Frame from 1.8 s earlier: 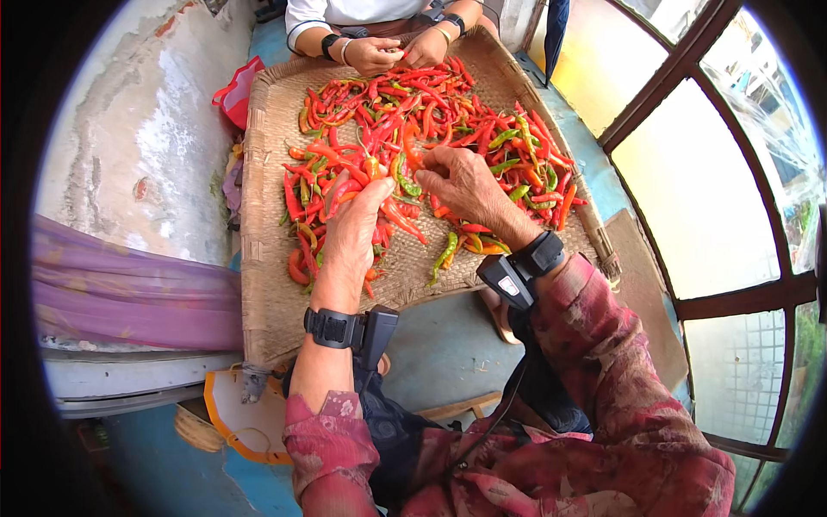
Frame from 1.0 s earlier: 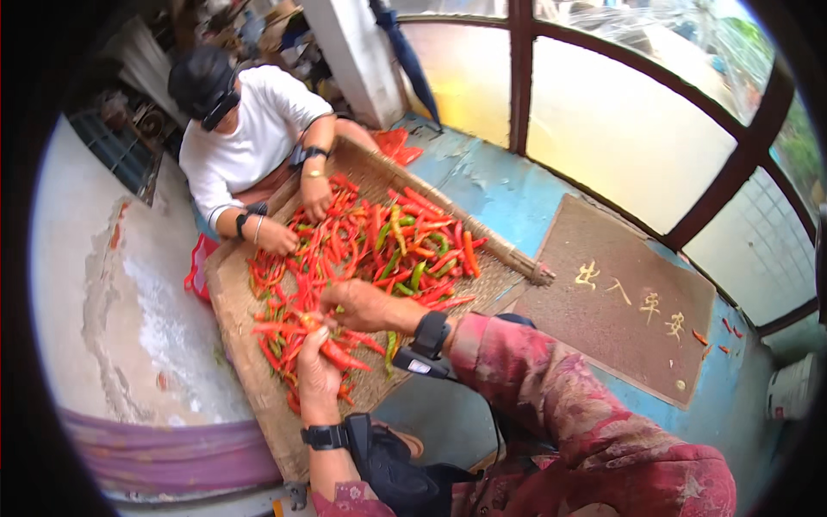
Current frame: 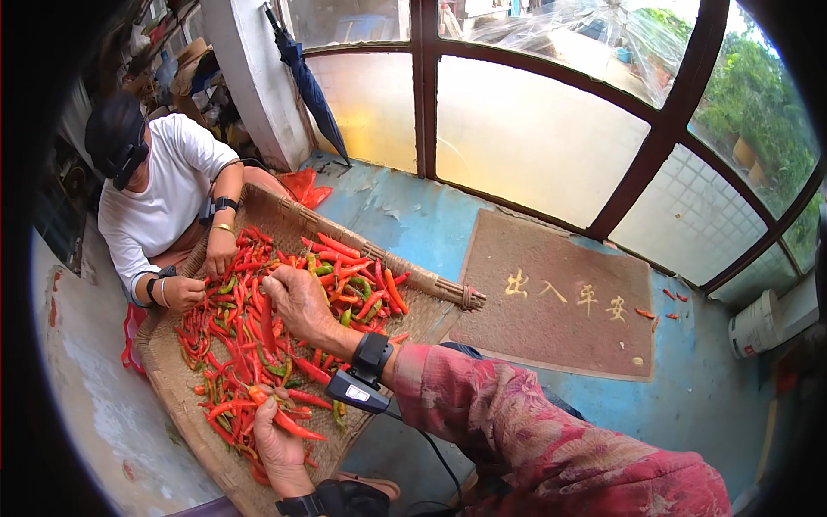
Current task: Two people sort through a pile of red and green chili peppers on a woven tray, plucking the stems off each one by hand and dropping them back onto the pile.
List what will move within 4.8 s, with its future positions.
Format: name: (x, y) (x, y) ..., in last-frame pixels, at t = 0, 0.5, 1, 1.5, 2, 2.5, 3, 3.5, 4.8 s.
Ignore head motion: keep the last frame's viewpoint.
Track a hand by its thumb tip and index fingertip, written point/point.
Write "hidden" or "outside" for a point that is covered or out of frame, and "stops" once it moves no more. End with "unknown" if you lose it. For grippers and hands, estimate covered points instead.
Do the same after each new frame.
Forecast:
bunch of red chili peppers: (261, 398) (274, 397) (256, 400) (251, 405) (273, 412) (276, 417) (257, 422) (238, 420) hidden
red chili pepper: hidden hidden hidden hidden hidden (270, 382) (268, 297) hidden hidden
left hand: (268, 402)/(265, 387) (278, 387)/(282, 383) (255, 396)/(273, 392) (255, 393)/(267, 394) (277, 399)/(287, 395) (289, 398)/(298, 397) (270, 399)/(279, 402) (246, 398)/(244, 390) (227, 396)/(234, 394)
right hand: (267, 278)/(276, 290) (255, 368)/(284, 369) (254, 372)/(268, 375) (272, 380)/(255, 351) (256, 332)/(263, 344) (256, 391)/(268, 396) (267, 284)/(270, 280) (265, 414)/(252, 395) (275, 377)/(285, 375)

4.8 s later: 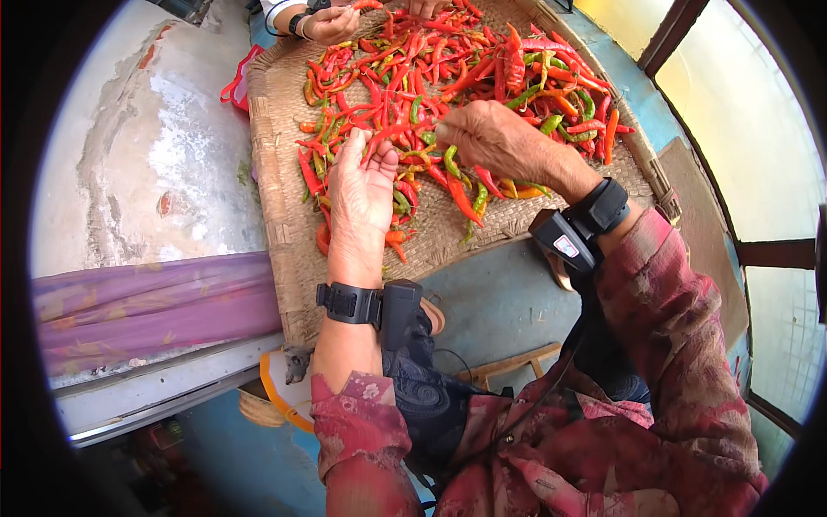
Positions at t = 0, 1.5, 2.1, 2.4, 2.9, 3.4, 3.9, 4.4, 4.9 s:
long red chili pepper: hidden hidden (428, 129) (478, 64) (508, 48) hidden hidden hidden hidden
orange-red chili pepper: (461, 199) (461, 199) (461, 199) (461, 199) (461, 199) (453, 200) (468, 133) (488, 51) (527, 55)
red chili pepper: hidden hidden hidden hidden hidden hidden (460, 190) (460, 190) (450, 168)
left hand: (357, 131)/(365, 133) (444, 143)/(434, 132) (415, 144)/(421, 133) (422, 136)/(422, 126) (461, 140)/(455, 120) (453, 200)/(442, 181) (436, 151)/(420, 141) (441, 185)/(435, 163) (440, 156)/(432, 145)
right hand: (441, 134)/(450, 141) (461, 105)/(461, 102) (423, 150)/(448, 147) (477, 73)/(480, 88) (452, 115)/(460, 114) (495, 52)/(501, 43) (418, 145)/(444, 148) (494, 55)/(502, 65) (462, 102)/(461, 95)

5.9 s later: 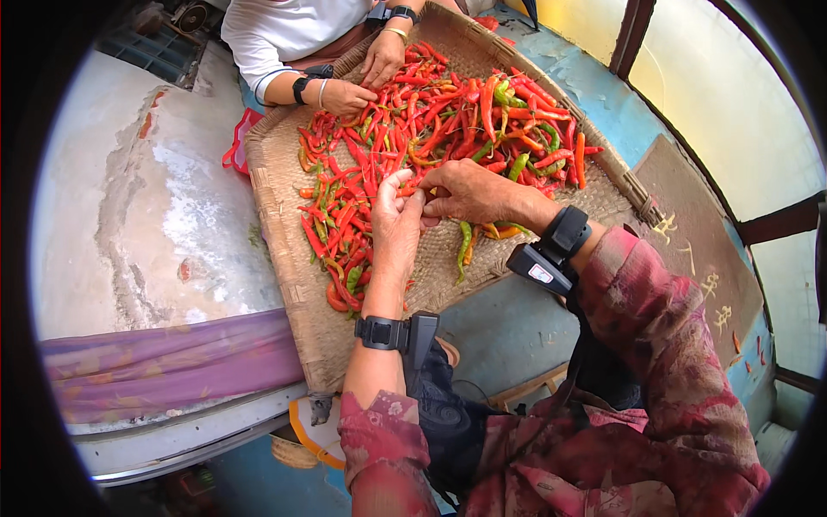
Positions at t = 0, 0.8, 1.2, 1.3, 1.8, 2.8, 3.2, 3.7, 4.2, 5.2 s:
bunch of green and yellow chili peppers: hidden (461, 236) (421, 217) (412, 211) (411, 198) (457, 79) (477, 92) stops
handful of mixed chili peppers: hidden hidden hidden hidden hidden hidden (407, 213) (373, 210) (385, 202) (391, 195)
left hand: (422, 188)/(412, 173) (461, 246)/(452, 223) (424, 229)/(417, 215) (417, 223)/(409, 210) (416, 205)/(410, 188) (426, 223)/(414, 189) (420, 224)/(406, 210) (382, 200)/(379, 190) (394, 192)/(394, 183) (405, 200)/(402, 180)
right hand: (430, 205)/(427, 195) (437, 131)/(436, 126) (433, 190)/(417, 186) (434, 204)/(415, 198) (436, 211)/(431, 203) (471, 97)/(479, 80) (441, 126)/(440, 114) (401, 211)/(399, 202) (441, 138)/(445, 121) (431, 147)/(438, 145)

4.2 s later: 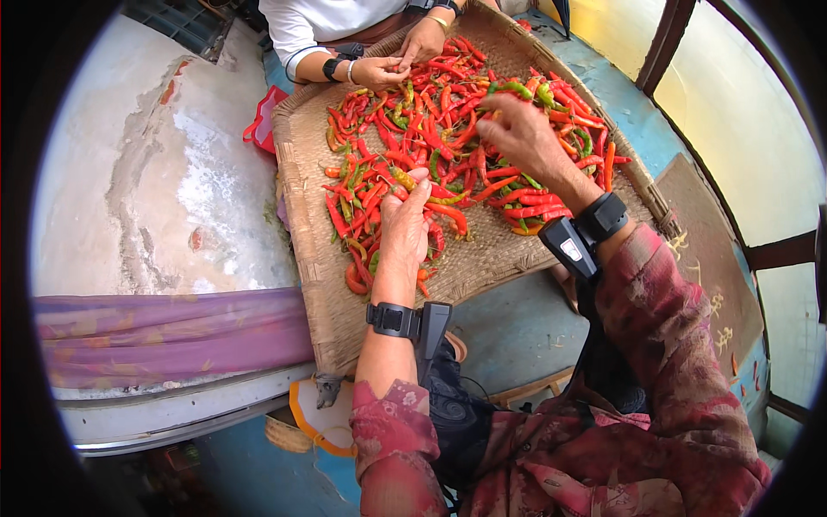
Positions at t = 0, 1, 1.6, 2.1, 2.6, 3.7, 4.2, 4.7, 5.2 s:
curved green chili pepper: hidden hidden hidden hidden hidden (382, 202) (419, 207) (401, 203) (457, 107)
left hand: (427, 179)/(426, 169) (439, 187)/(435, 168) (455, 198)/(432, 156) (447, 200)/(443, 156) (418, 207)/(412, 184) (394, 202)/(386, 190) (428, 211)/(424, 199) (408, 206)/(403, 194) (414, 202)/(405, 183)
right hand: (481, 130)/(485, 114) (471, 137)/(476, 136) (523, 91)/(539, 100) (520, 103)/(523, 74) (481, 143)/(471, 136) (501, 99)/(503, 79) (436, 165)/(439, 171) (443, 164)/(439, 139) (487, 105)/(483, 103)

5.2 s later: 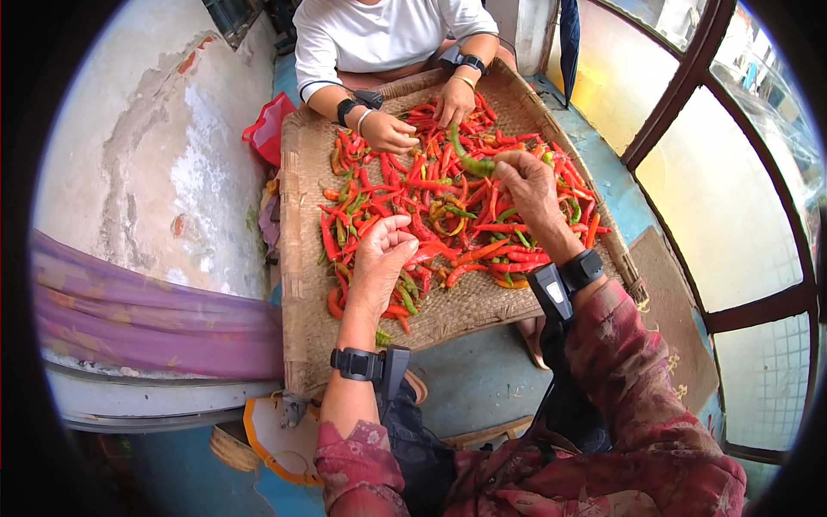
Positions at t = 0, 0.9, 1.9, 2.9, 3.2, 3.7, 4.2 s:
small orange chili pepper: hidden hidden hidden hidden (422, 221) (452, 201) hidden
yellow-green chili pepper: hidden hidden hidden (417, 225) (402, 217) (363, 212) (390, 210)
left hand: (416, 240)/(408, 220) (383, 237)/(381, 218) (440, 211)/(451, 218) (425, 257)/(425, 236) (407, 242)/(399, 216) (386, 230)/(381, 224) (418, 222)/(395, 215)
right hand: (498, 165)/(494, 162) (478, 171)/(470, 180) (453, 207)/(453, 206) (470, 195)/(464, 190) (443, 219)/(442, 207) (463, 213)/(467, 209) (426, 246)/(428, 228)

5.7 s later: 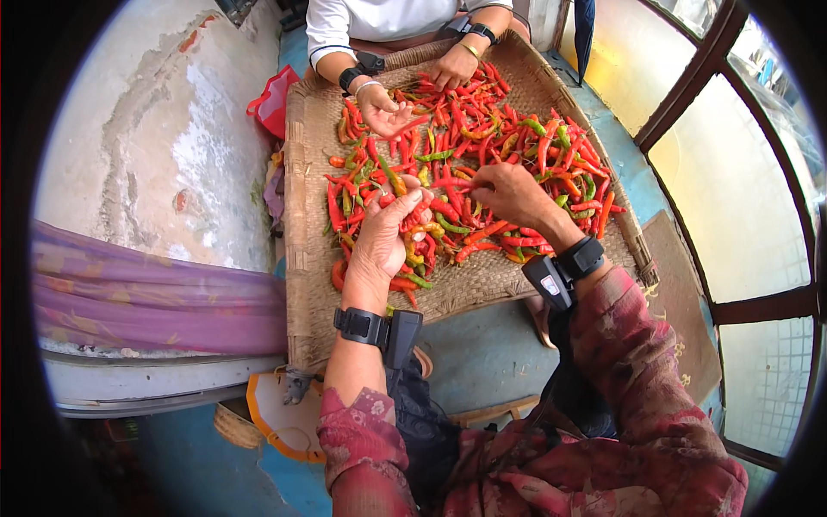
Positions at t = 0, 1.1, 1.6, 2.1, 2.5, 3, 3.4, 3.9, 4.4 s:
olive-yellow chili pepper: (393, 178) (477, 131) hidden hidden hidden hidden hidden hidden hidden
green chili pepper: hidden hidden hidden (379, 192) (432, 184) (487, 156) hidden hidden hidden
handful of red and green chili peppers: hidden hidden hidden hidden hidden hidden hidden (428, 189) (392, 201)
left hand: (416, 191)/(415, 182) (398, 190)/(393, 188) (430, 183)/(438, 187) (386, 180)/(394, 184) (447, 203)/(455, 199) (453, 233)/(444, 209) (458, 232)/(465, 200) (437, 221)/(438, 205) (391, 208)/(381, 189)
right hand: (476, 191)/(476, 188) (499, 138)/(494, 142) (436, 213)/(446, 205) (477, 171)/(488, 176) (466, 167)/(467, 167) (484, 171)/(493, 178) (490, 152)/(489, 141) (482, 167)/(480, 166) (430, 197)/(431, 173)

